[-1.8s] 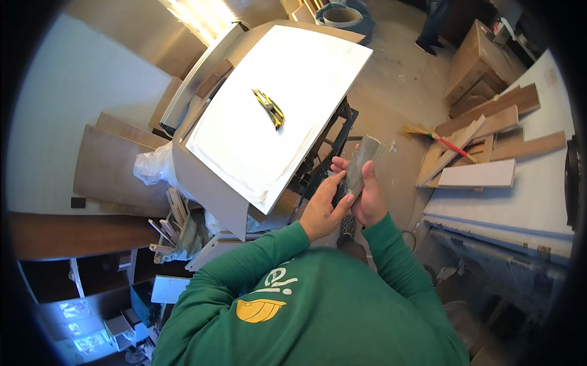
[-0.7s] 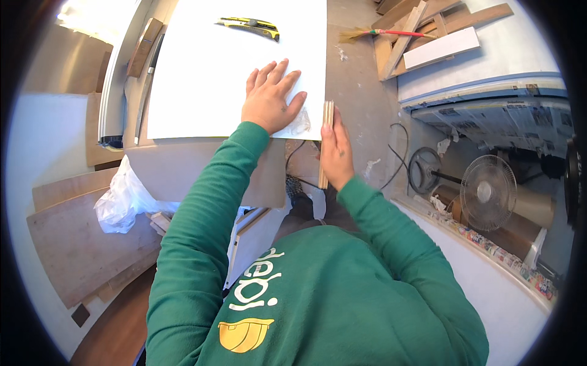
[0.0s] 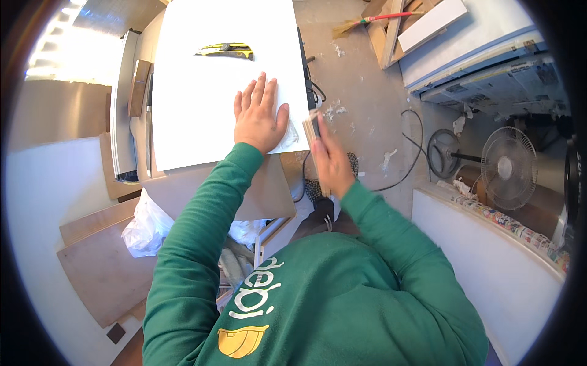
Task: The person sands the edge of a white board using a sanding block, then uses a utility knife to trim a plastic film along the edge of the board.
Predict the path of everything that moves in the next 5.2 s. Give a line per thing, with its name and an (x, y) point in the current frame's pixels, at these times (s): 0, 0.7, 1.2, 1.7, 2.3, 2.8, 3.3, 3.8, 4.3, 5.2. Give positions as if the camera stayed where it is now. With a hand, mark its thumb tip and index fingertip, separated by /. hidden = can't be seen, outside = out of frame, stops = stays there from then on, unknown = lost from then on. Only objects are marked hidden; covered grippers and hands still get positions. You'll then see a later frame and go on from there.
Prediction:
wooden sanding block with dark sandpaper: (318, 153) (305, 94) (305, 86) (316, 145) (317, 122) (310, 79) (299, 25) (294, 21) (342, 72) (397, 122)
left hand: (282, 106)/(274, 81) (280, 110)/(273, 83) (282, 107)/(275, 81) (283, 105)/(276, 80) (284, 104)/(277, 79) (281, 106)/(272, 79) (283, 114)/(267, 87) (285, 120)/(263, 91) (290, 127)/(262, 94) (284, 64)/(269, 33)
right hand: (313, 143)/(319, 115) (302, 96)/(303, 71) (302, 85)/(304, 62) (315, 145)/(317, 115) (318, 107)/(319, 85) (308, 83)/(311, 61) (295, 21)/(298, 8) (288, 21)/(292, 6) (341, 69)/(344, 53) (392, 113)/(393, 107)

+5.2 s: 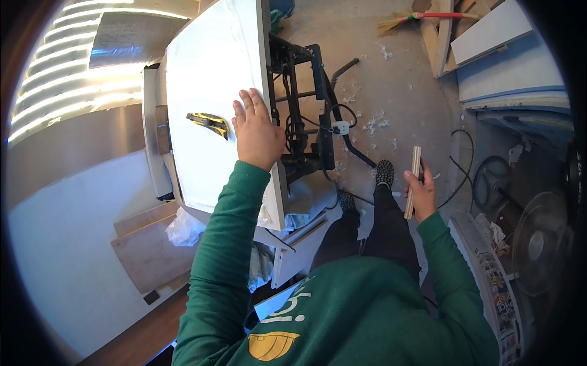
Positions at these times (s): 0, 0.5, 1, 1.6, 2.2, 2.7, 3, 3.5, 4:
wooden sanding block with dark sandpaper: (414, 181) (298, 182) (289, 76) (293, 169) (285, 133) (285, 96) (283, 151) (287, 154) (281, 139)
left hand: (270, 128)/(250, 93) (207, 57)/(217, 46) (203, 62)/(230, 39) (206, 66)/(225, 44) (203, 75)/(217, 54) (199, 72)/(226, 46) (197, 73)/(224, 47) (193, 73)/(223, 48) (191, 73)/(222, 48)
right hand: (407, 172)/(418, 157) (296, 200)/(289, 166) (283, 93)/(283, 64) (294, 175)/(283, 145) (286, 149)/(280, 117) (280, 98)/(286, 68) (280, 152)/(283, 117) (282, 164)/(285, 129) (276, 151)/(275, 118)

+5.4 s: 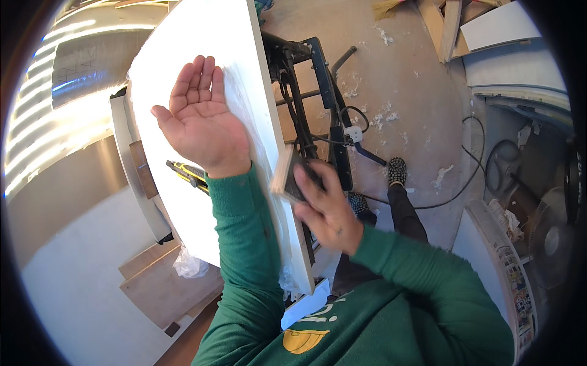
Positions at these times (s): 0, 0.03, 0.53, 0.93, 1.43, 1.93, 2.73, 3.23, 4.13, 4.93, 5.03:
wooden sanding block with dark sandpaper: (297, 181) (289, 157) (276, 86) (273, 70) (275, 2) (299, 101) outside outside (282, 31) (263, 20) (301, 119)
left hand: (151, 112)/(190, 65) (150, 113)/(189, 66) (159, 113)/(199, 66) (162, 113)/(205, 65) (166, 103)/(211, 55) (164, 105)/(207, 56) (165, 106)/(197, 55) (169, 97)/(205, 50) unknown
right hand: (292, 191)/(287, 154) (286, 173)/(281, 132) (277, 96)/(270, 50) (266, 58)/(262, 19) outside (294, 95)/(291, 48) outside outside (275, 30)/outside (268, 31)/outside (304, 133)/(278, 89)

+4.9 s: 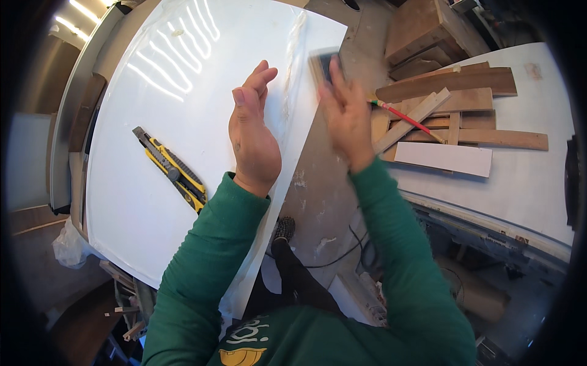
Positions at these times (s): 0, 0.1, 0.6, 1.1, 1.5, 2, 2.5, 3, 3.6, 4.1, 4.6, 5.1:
wooden sanding block with dark sandpaper: (328, 87) (311, 175) (327, 121) (348, 70) (371, 35) (358, 46) (359, 40) (363, 43) (346, 50) (353, 250) (351, 300) (350, 283)
left hand: (231, 90)/(276, 66) (220, 95)/(269, 67) (209, 94)/(263, 62) (217, 95)/(270, 64) (241, 94)/(286, 66) (249, 92)/(288, 70) (253, 89)/(290, 68) (253, 90)/(291, 68) (231, 87)/(276, 61) (307, 123)/(313, 82) (331, 18)/outside (265, 194)/(276, 153)
right hand: (325, 98)/(337, 67) (301, 184)/(311, 146) (317, 126)/(333, 92) (342, 58)/(356, 41) (369, 19)/(370, 13) (354, 39)/(363, 27) (354, 37)/(363, 22) (356, 43)/(364, 26) (340, 58)/(350, 39) (344, 260)/(355, 242) (346, 299)/(353, 290) (350, 279)/(358, 268)

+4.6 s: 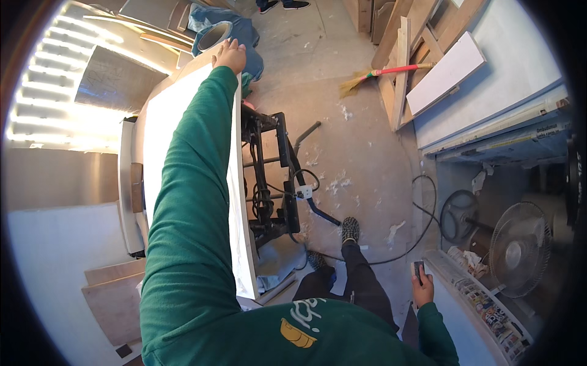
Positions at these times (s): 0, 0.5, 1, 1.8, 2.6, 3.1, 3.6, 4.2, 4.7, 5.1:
wooden sanding block with dark sandpaper: (418, 277) (410, 258) (399, 276) (399, 271) (433, 220) (439, 217) (345, 139) (251, 125) (269, 224) (259, 192)
left hand: (239, 50)/(232, 38) (246, 192)/(233, 160) (273, 310)/(266, 299) (263, 296)/(245, 277) (240, 84)/(227, 67) (237, 107)/(225, 93) (252, 262)/(242, 242) (206, 262)/(201, 257) (199, 233)/(185, 230) (198, 234)/(186, 230)
right hand: (412, 278)/(418, 266) (407, 254)/(414, 240) (392, 274)/(400, 258) (391, 268)/(399, 251) (428, 210)/(429, 202) (432, 208)/(436, 201) (335, 130)/(333, 116) (246, 138)/(242, 106) (270, 235)/(255, 203) (262, 208)/(251, 173)

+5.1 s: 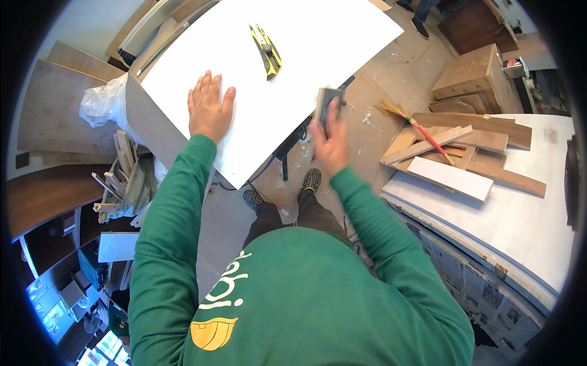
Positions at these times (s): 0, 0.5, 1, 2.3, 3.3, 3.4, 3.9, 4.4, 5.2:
wooden sanding block with dark sandpaper: (327, 114) (350, 87) (309, 11) (301, 11) stops
yellow and black utility knife: (266, 51) (266, 51) (266, 51) (359, 89) (401, 61) (402, 59) (401, 49) (374, 73) (411, 49)
right hand: (315, 126)/(337, 99) (336, 98)/(360, 80) (314, 25)/(320, 1) (368, 69)/(351, 49) (400, 47)/(402, 35) (399, 47)/(402, 34) (397, 48)/(400, 33) (376, 75)/(372, 54) (408, 45)/(408, 31)

